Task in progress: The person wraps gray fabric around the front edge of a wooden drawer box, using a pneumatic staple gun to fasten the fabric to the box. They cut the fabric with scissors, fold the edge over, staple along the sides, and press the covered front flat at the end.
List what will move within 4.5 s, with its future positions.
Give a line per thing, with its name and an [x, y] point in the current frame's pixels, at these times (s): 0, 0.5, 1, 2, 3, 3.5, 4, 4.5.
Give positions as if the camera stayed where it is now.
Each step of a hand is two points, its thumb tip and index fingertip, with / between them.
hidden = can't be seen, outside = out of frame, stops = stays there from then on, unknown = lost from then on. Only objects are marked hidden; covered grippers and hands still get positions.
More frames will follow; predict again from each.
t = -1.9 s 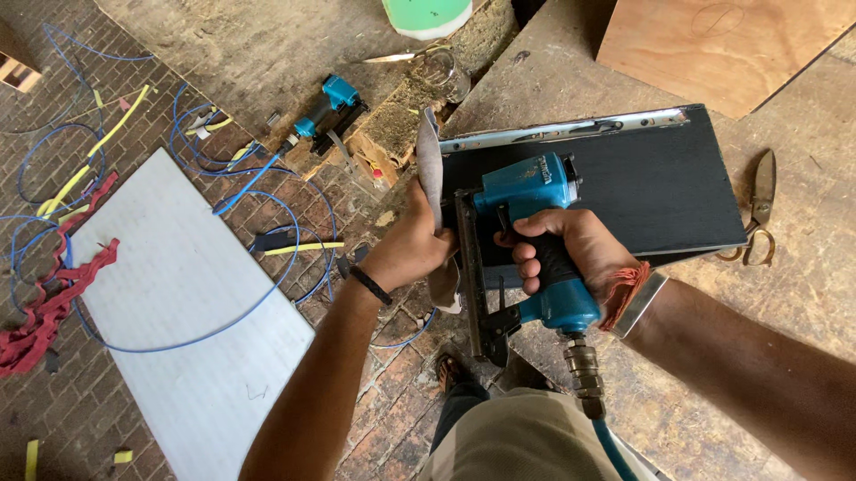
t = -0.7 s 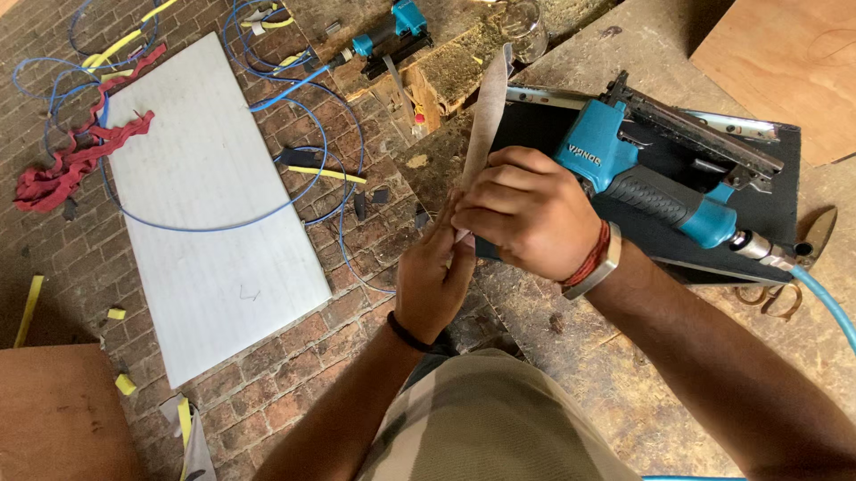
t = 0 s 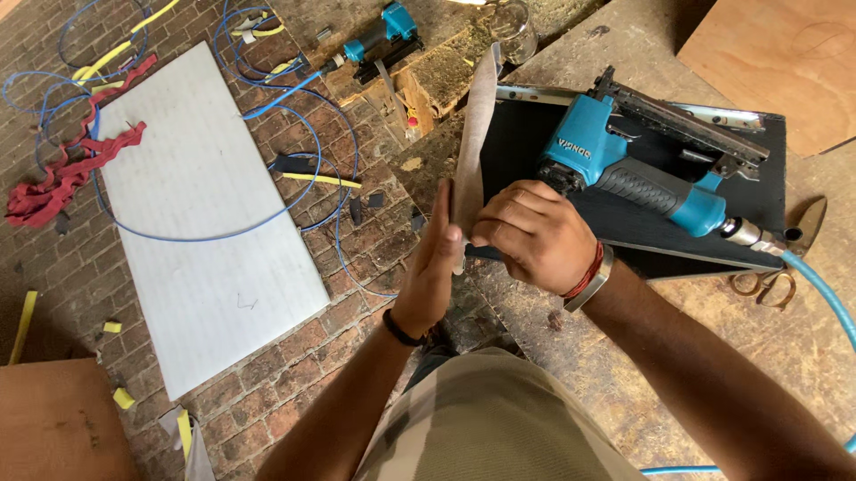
blue pneumatic staple gun: [629, 163] [629, 163] [642, 240] [544, 276] [550, 270] [568, 263] [571, 301] [562, 309]
black wooden drawer with gray fabric front: [618, 194] [615, 193] [614, 190] [622, 198] [621, 194] [637, 198] [634, 203] [628, 202]
left hand: [458, 228]/[444, 179] [474, 246]/[444, 181] [468, 255]/[444, 185] [463, 294]/[440, 183] [447, 236]/[438, 178] [473, 238]/[448, 180] [481, 279]/[453, 182] [470, 288]/[454, 188]
right hand: [494, 237]/[478, 230] [574, 209]/[603, 171] [600, 268]/[634, 217] [522, 291]/[524, 262] [530, 287]/[526, 268] [581, 212]/[539, 245] [576, 252]/[531, 293] [557, 270]/[529, 305]

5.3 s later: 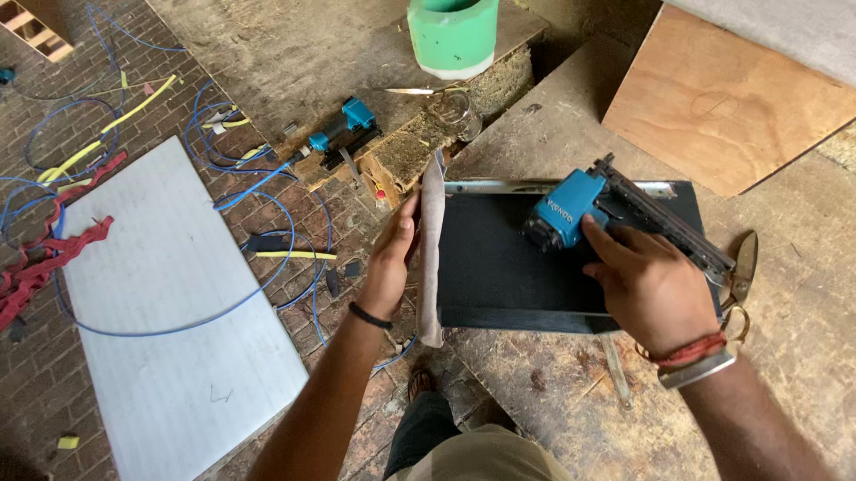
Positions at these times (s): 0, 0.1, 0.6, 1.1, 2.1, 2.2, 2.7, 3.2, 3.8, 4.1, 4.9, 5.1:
blue pneumatic staple gun: [609, 224] [611, 227] [616, 250] [616, 250] [616, 250] [616, 250] [616, 250] [616, 250] [647, 377] outside [793, 353] [703, 285]
black wooden drawer with gray fabric front: [555, 261] [558, 256] [529, 287] [531, 284] [539, 297] [538, 297] [549, 291] [563, 279] [585, 332] [557, 354] [574, 389] [575, 376]
left hand: [401, 218]/[416, 193] [407, 187]/[426, 167] [441, 200]/[461, 205] [457, 189]/[466, 199] [468, 189]/[476, 204] [465, 186]/[472, 187] [464, 195]/[471, 178] [452, 214]/[443, 175] [492, 218]/[523, 174] [504, 218]/[542, 187] [577, 226]/[588, 205] [575, 219]/[588, 196]
right hand: [586, 263]/[579, 224] [589, 268]/[589, 226] [573, 253]/[586, 236] [456, 205]/[483, 207] [467, 204]/[478, 207] [471, 200]/[476, 202] [472, 199]/[472, 202] [604, 319]/[643, 259] [611, 427]/[653, 394] outside [725, 377]/[740, 356] [665, 318]/[679, 313]

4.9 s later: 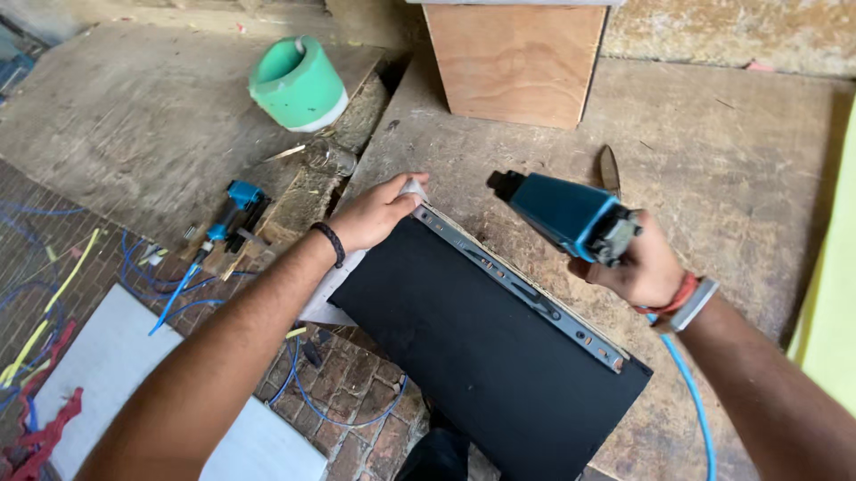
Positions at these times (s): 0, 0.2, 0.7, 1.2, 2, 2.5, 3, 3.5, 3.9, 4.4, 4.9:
blue pneumatic staple gun: [572, 220] [496, 199] [471, 196] [468, 203] [485, 201] [486, 165] [458, 153] [447, 166] [449, 165] [447, 174] [437, 189]
black wooden drawer with gray fabric front: [481, 341] [476, 328] [477, 321] [482, 323] [476, 318] [482, 316] [499, 312] [510, 316] [515, 315] [517, 318] [508, 317]
left hand: [415, 198]/[423, 177] [410, 193]/[419, 169] [412, 198]/[420, 169] [411, 199]/[420, 164] [418, 198]/[422, 163] [406, 196]/[410, 162] [417, 201]/[424, 157] [423, 194]/[429, 155] [428, 198]/[434, 152] [427, 201]/[431, 154] [398, 222]/[404, 180]
right hand: [572, 268]/[576, 245] [509, 241]/[519, 232] [493, 236]/[500, 223] [496, 234]/[483, 210] [504, 237]/[513, 220] [512, 163]/[470, 161] [508, 137]/[463, 139] [497, 153]/[460, 145] [503, 162]/[468, 152] [496, 163]/[449, 165] [478, 175]/[437, 178]

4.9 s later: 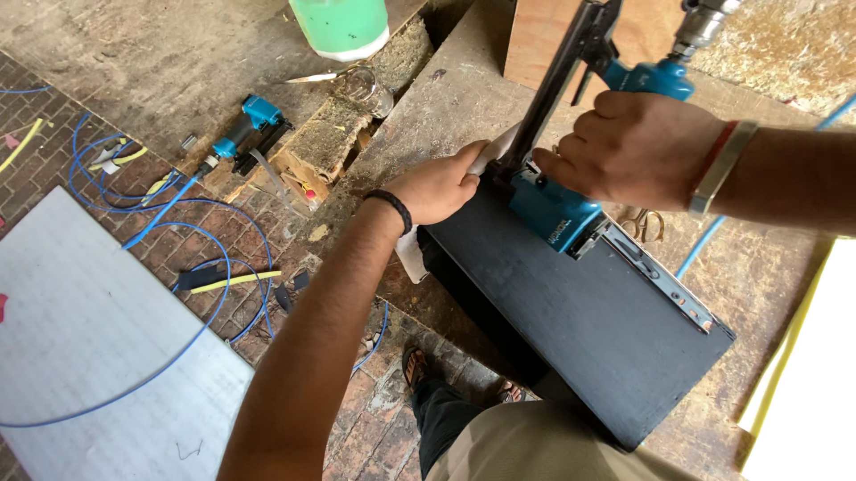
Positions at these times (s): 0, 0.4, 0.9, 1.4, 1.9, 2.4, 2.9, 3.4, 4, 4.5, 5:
blue pneumatic staple gun: [575, 154] [572, 158] [608, 161] [612, 138] [586, 132] [588, 132] [589, 158] [608, 262] [637, 284] stops
black wooden drawer with gray fabric front: [568, 294] [566, 298] [562, 289] [549, 290] [543, 291] [541, 295] [541, 297] [535, 295] [542, 297] [496, 281] [532, 247]
left hand: [474, 180]/[484, 138] [472, 188]/[486, 136] [479, 207]/[481, 134] [491, 151]/[494, 122] [479, 153]/[479, 127] [479, 154]/[472, 137] [481, 156]/[476, 132] [498, 142]/[479, 136] [481, 161]/[473, 142] [351, 225]/[322, 182] [437, 297]/[381, 222]
right hand: [592, 148]/[549, 143] [584, 156]/[539, 151] [608, 161]/[573, 147] [613, 147]/[577, 127] [601, 159]/[554, 124] [596, 154]/[554, 122] [594, 161]/[565, 134] [591, 284]/[591, 250] [690, 313]/[632, 281] [643, 227]/[585, 223] [629, 126]/[642, 116]

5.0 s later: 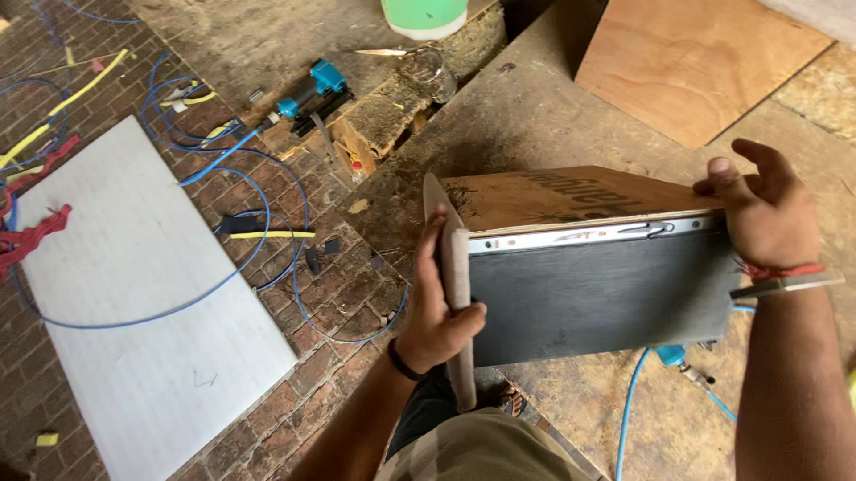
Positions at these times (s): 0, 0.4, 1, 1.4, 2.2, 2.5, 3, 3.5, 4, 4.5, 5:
blue pneumatic staple gun: [673, 353] [670, 339] [666, 324] [664, 314] [698, 363] [633, 347] [537, 395] [538, 398] [576, 403] [705, 421] [725, 468]
black wooden drawer with gray fabric front: [582, 274] [590, 292] [576, 267] [590, 227] [602, 227] [569, 228] [564, 250] [561, 253] [562, 249] [577, 248] [568, 268]
left hand: [475, 305]/[435, 220] [502, 343]/[465, 263] [463, 305]/[457, 233] [512, 149]/[560, 115] [469, 179]/[554, 138] [408, 221]/[488, 204] [545, 240]/[546, 185] [544, 241]/[544, 186] [542, 241]/[542, 186] [553, 264]/[550, 203] [504, 297]/[497, 234]
right hand: [717, 166]/[733, 156] [725, 221]/[726, 209] [702, 276]/[696, 264] [648, 333]/[650, 320] [676, 372]/[666, 358] [637, 338]/[602, 323] [558, 384]/[547, 405] [554, 385]/[546, 413] [586, 385]/[550, 374] [664, 400]/[688, 381] [670, 255]/[757, 209]

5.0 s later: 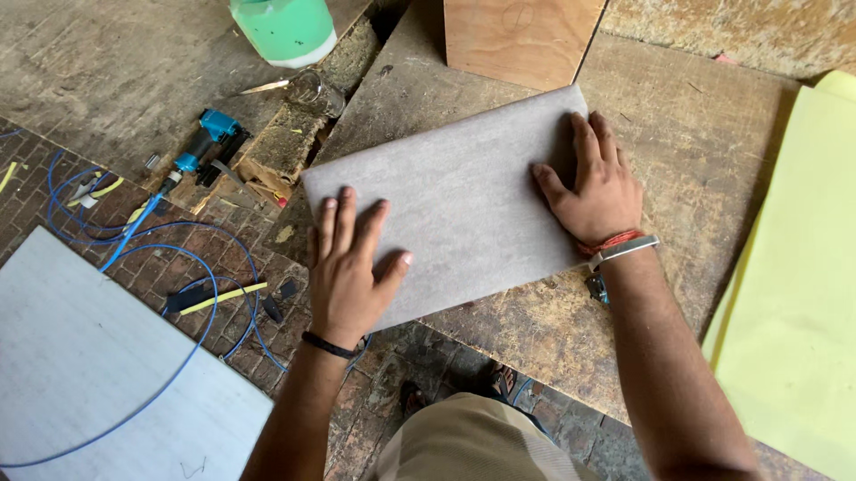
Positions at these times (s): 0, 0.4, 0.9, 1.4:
black wooden drawer with gray fabric front: [455, 207] [454, 182] [510, 188] [478, 267]
left hand: [410, 252]/[383, 196] [377, 213]/[333, 187] [407, 186]/[351, 135] [366, 286]/[344, 262]
right hand: [533, 168]/[582, 106] [527, 133]/[582, 92] [594, 198]/[662, 165] [548, 333]/[605, 312]

